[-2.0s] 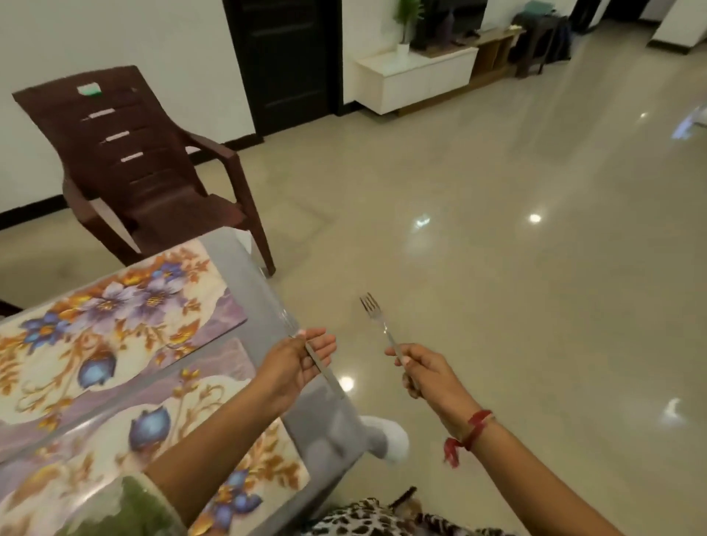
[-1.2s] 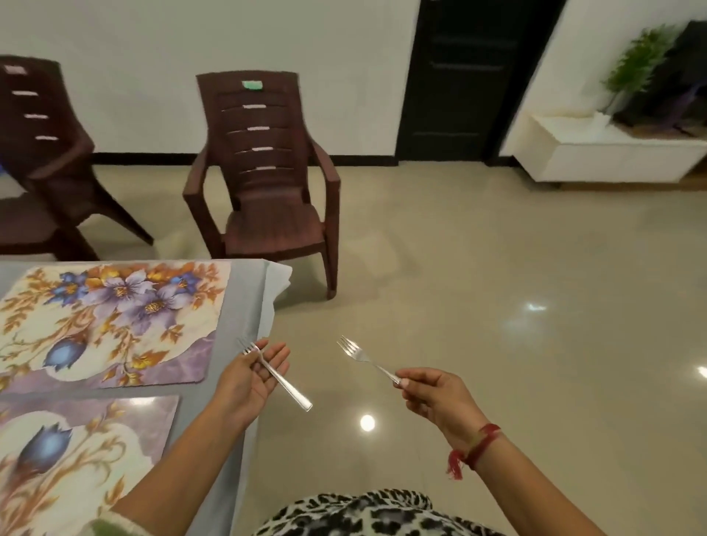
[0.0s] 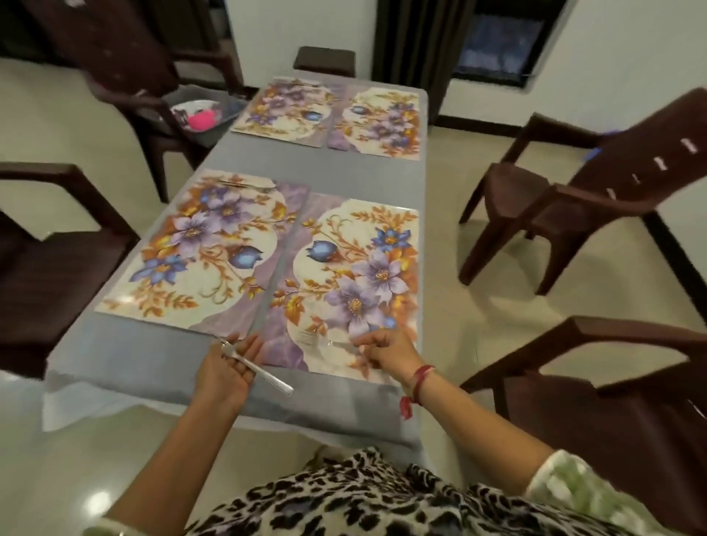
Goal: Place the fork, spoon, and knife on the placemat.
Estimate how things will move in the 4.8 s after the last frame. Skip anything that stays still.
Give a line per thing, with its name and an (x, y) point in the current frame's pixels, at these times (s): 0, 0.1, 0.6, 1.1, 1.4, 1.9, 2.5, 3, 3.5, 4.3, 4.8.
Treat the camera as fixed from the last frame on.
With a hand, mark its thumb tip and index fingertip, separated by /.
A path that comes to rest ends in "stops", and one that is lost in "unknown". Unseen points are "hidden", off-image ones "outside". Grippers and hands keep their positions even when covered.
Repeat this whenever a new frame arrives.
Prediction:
steel fork: (254, 368) (258, 363) (267, 394) (313, 422) (351, 374) (388, 211) (379, 141) (379, 148) (386, 148) stops
left hand: (227, 341)/(240, 337) (230, 338)/(244, 333) (234, 376)/(249, 363) (278, 423)/(289, 404) (325, 374)/(330, 357) (378, 200)/(387, 191) (358, 140)/(355, 139) (352, 147)/(349, 148) (359, 119)/(359, 114) (376, 37)/(375, 35) (337, 38)/(338, 35)
right hand: (371, 353)/(359, 349) (372, 352)/(359, 347) (363, 355)/(364, 365) (354, 355)/(339, 357) (367, 333)/(341, 324) (409, 210)/(406, 215) (389, 138)/(385, 139) (386, 139)/(385, 142) (393, 95)/(388, 92) (417, 29)/(412, 28) (364, 8)/(353, 19)

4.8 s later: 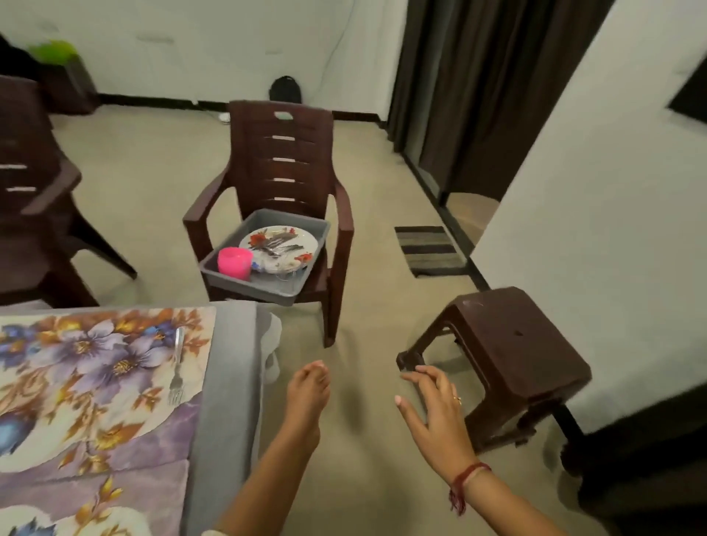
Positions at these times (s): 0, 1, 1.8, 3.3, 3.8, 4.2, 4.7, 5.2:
steel spoon: hidden (280, 251) (280, 251) (264, 236) (179, 282) (30, 337) outside outside
steel spoon: hidden (280, 251) (280, 251) (263, 241) (211, 314) (158, 412) (144, 382) (29, 351)
steel spoon: hidden (285, 251) (285, 251) (263, 242) (211, 319) (159, 418) (155, 394) (47, 364)
steel spoon: hidden (285, 251) (285, 251) (263, 243) (211, 321) (159, 419) (157, 395) (50, 364)
left hand: (323, 367)/(326, 364) (257, 243)/(258, 238) (232, 232)/(233, 228) (266, 206)/(268, 203) (192, 285)/(192, 272) (120, 403)/(119, 378) (106, 376)/(91, 373) outside
right hand: (398, 395)/(399, 375) (314, 216)/(312, 210) (290, 241)/(283, 237) (291, 203)/(295, 219) (212, 262)/(215, 261) (60, 310)/(59, 313) outside outside

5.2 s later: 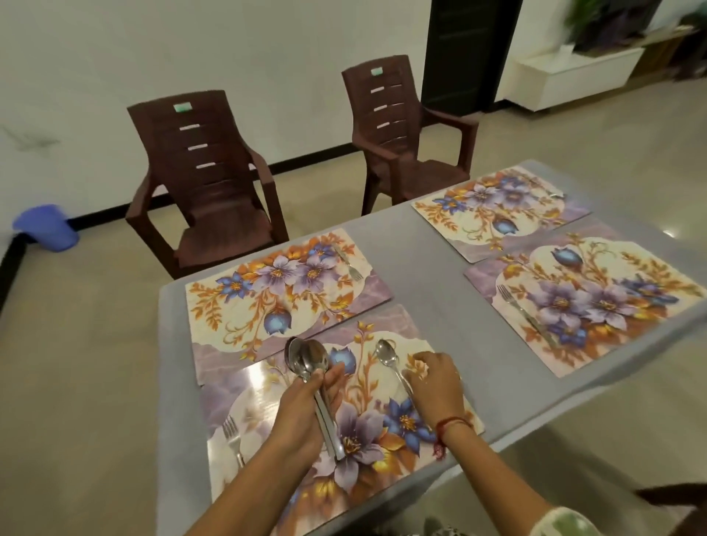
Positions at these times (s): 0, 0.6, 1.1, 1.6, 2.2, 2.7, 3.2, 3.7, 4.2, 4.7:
steel spoon: (326, 396) (516, 313) (646, 262) (640, 263) (629, 256) stops
steel spoon: (316, 398) (503, 311) (590, 276) (611, 263) (688, 216) outside (668, 107) (559, 102) (488, 108) (458, 140)
steel spoon: (313, 398) (497, 312) (581, 279) (596, 267) (671, 220) outside (643, 126) (549, 132) (510, 150) (504, 180)
left hand: (323, 370)/(337, 362) (516, 290)/(523, 291) (588, 256)/(597, 255) (606, 248)/(619, 242) (678, 200)/(693, 200) outside (646, 113)/(646, 109) (545, 116)/(545, 115) (511, 134)/(500, 136) (511, 169)/(502, 173)
right hand: (407, 371)/(412, 361) (518, 323)/(517, 326) (653, 268)/(652, 266) (654, 264)/(663, 269) outside outside (669, 117)/(673, 115) (560, 108)/(558, 111) (486, 117)/(488, 116) (452, 148)/(455, 151)

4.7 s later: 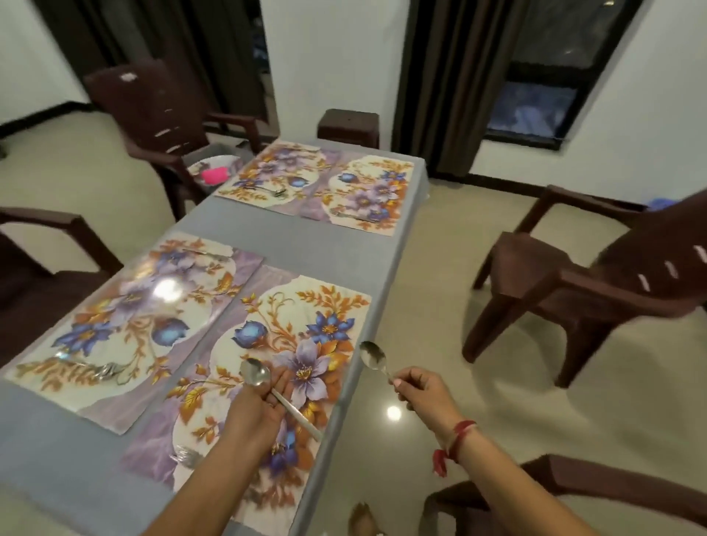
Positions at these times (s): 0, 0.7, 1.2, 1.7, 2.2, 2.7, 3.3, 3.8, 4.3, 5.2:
steel spoon: (390, 378) (314, 309) (307, 291) (323, 257) hidden hidden hidden hidden hidden hidden
steel spoon: (281, 399) (256, 419) (284, 341) (362, 219) (389, 163) (378, 165) (382, 162) (382, 162) hidden hidden
left hand: (270, 377)/(281, 367) (237, 401)/(238, 387) (265, 325)/(263, 317) (349, 208)/(351, 203) (351, 174)/(349, 177) (339, 175)/(336, 179) (364, 135)/(367, 130) (365, 122)/(364, 120) (320, 99)/(318, 100) (213, 128)/(210, 131)
right hand: (397, 384)/(390, 388) (321, 318)/(316, 319) (307, 295)/(310, 298) (366, 222)/(371, 217) (393, 168)/(393, 163) (382, 164)/(381, 164) (404, 121)/(403, 115) (391, 103)/(390, 101) (339, 83)/(337, 82) (225, 134)/(220, 137)

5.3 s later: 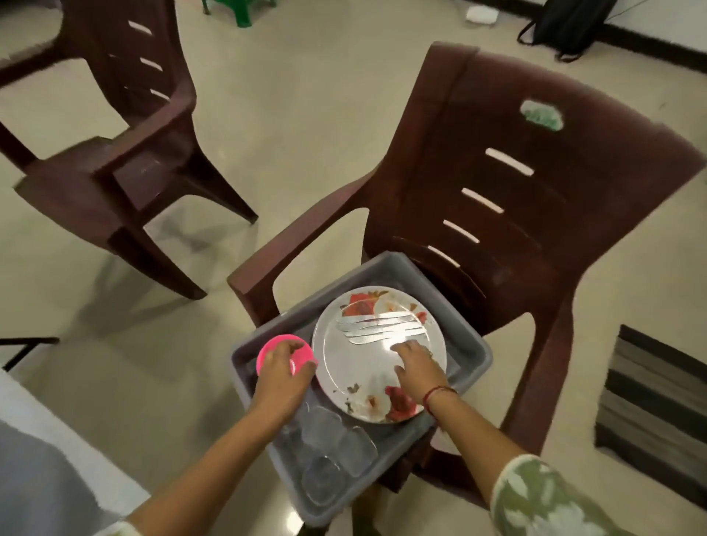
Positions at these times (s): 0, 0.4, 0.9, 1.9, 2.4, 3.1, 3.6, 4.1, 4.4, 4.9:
steel table knife: (387, 337) (387, 337) (387, 337) (387, 337) (378, 331) (365, 380) (371, 364) (370, 324) (249, 385) outside
steel table knife: (383, 330) (383, 330) (377, 327) (381, 310) (342, 337) (303, 374) (295, 384) (229, 409) outside outside
steel table knife: (379, 324) (379, 324) (374, 322) (380, 309) (341, 338) (301, 375) (293, 385) (226, 405) outside outside
steel table knife: (376, 318) (376, 318) (372, 319) (379, 308) (339, 339) (299, 374) (290, 384) (221, 401) outside outside
left hand: (310, 359)/(304, 343) (301, 343)/(301, 326) (339, 333)/(341, 321) (375, 310)/(378, 313) (338, 314)/(346, 315) (298, 340)/(310, 334) (287, 347)/(301, 341) (198, 360)/(221, 350) outside outside
right hand: (397, 365)/(392, 345) (386, 329)/(379, 305) (384, 334)/(383, 317) (389, 319)/(386, 315) (388, 325)/(387, 320) (397, 351)/(395, 340) (373, 372)/(374, 373) (371, 336)/(374, 382) (260, 393)/(283, 445) outside

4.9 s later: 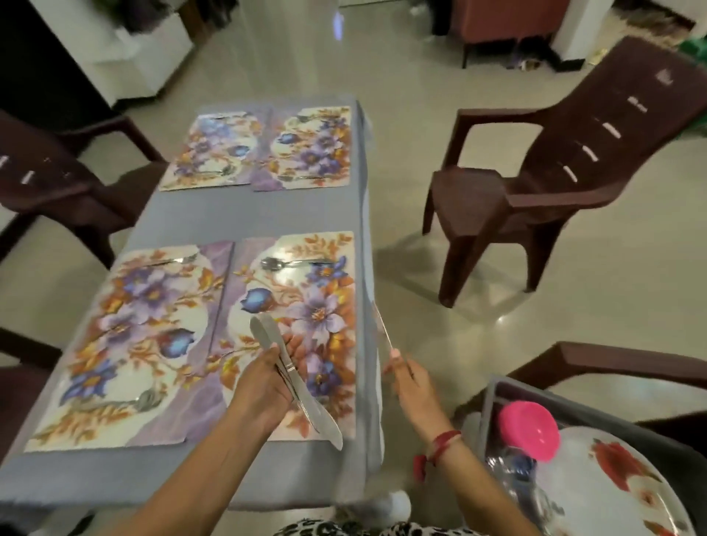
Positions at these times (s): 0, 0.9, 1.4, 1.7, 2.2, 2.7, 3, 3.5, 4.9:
steel table knife: (388, 340) (289, 239) (293, 246) (302, 236) hidden hidden hidden hidden hidden
steel table knife: (300, 385) (261, 346) (300, 306) (294, 273) (315, 186) (339, 101) (320, 100) (315, 111) (322, 58)
steel table knife: (295, 381) (258, 349) (291, 308) (290, 274) (305, 190) (318, 131) (308, 137) (299, 130) (333, 13)
steel table knife: (289, 378) (255, 353) (289, 313) (289, 278) (303, 192) (312, 133) (302, 139) (293, 132) (315, 47)
left hand: (283, 343)/(295, 335) (235, 339)/(229, 325) (271, 297)/(262, 292) (263, 270)/(263, 255) (291, 180)/(290, 171) (299, 118)/(297, 123) (288, 127)/(285, 132) (281, 123)/(282, 123) (307, 40)/(306, 38)
right hand: (393, 352)/(384, 377) (305, 240)/(297, 243) (300, 239)/(300, 247) (296, 219)/(294, 221) (320, 181)/(323, 177) (347, 102)/(347, 102) (328, 99)/(330, 105) (324, 105)/(325, 108) (338, 13)/(350, 18)

